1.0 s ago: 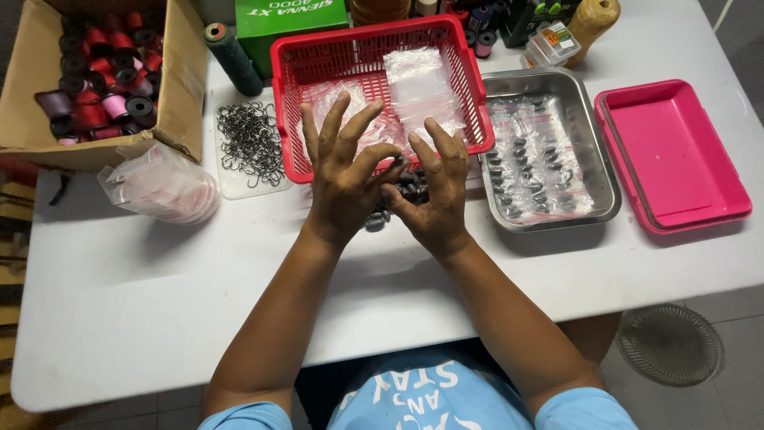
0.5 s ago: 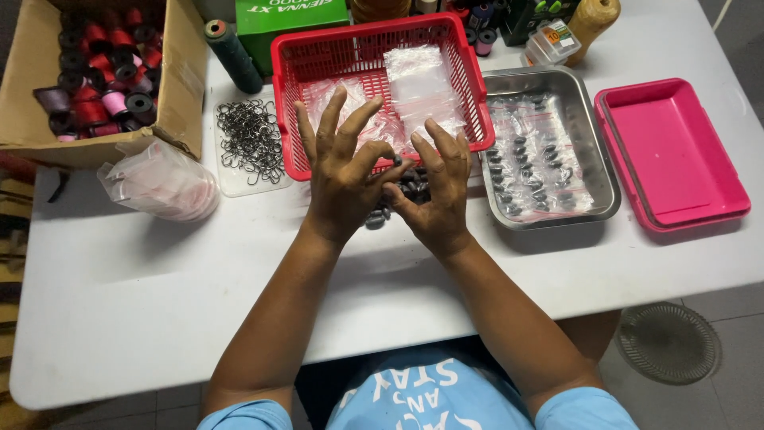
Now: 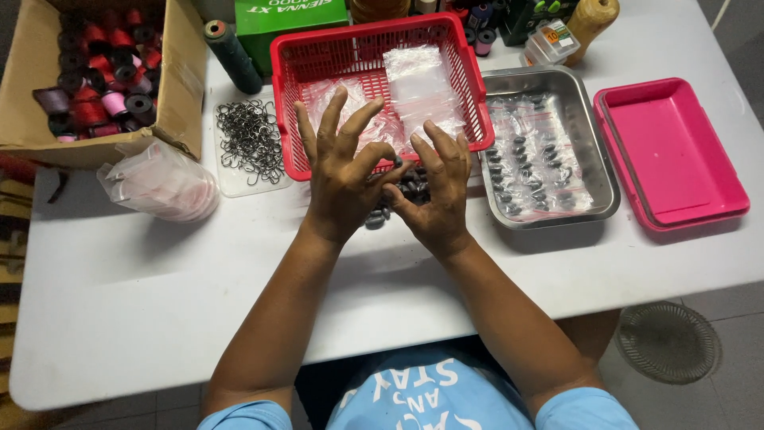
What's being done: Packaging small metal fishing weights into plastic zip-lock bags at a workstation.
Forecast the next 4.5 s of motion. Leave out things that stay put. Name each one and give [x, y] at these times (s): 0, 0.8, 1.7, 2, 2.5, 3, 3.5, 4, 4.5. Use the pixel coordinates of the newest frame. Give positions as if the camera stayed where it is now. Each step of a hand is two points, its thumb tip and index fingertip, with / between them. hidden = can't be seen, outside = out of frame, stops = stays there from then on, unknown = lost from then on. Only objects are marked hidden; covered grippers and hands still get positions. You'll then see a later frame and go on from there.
small dark metal fishing weight: [398, 160] [400, 159] [391, 138] [408, 155] [405, 146] [402, 148] [398, 155] stops
left hand: [416, 162]/[391, 156] [412, 158]/[399, 152] [393, 143]/[385, 148] [408, 162]/[406, 137] [405, 159]/[405, 155] [401, 156]/[406, 137] [412, 153]/[392, 151] stops
right hand: [381, 188]/[412, 139] [382, 186]/[413, 136] [418, 170]/[421, 144] [417, 169]/[418, 146] [417, 170]/[413, 151] [415, 171]/[410, 156] [415, 171]/[407, 159] [399, 184]/[420, 152] [394, 187]/[416, 154]

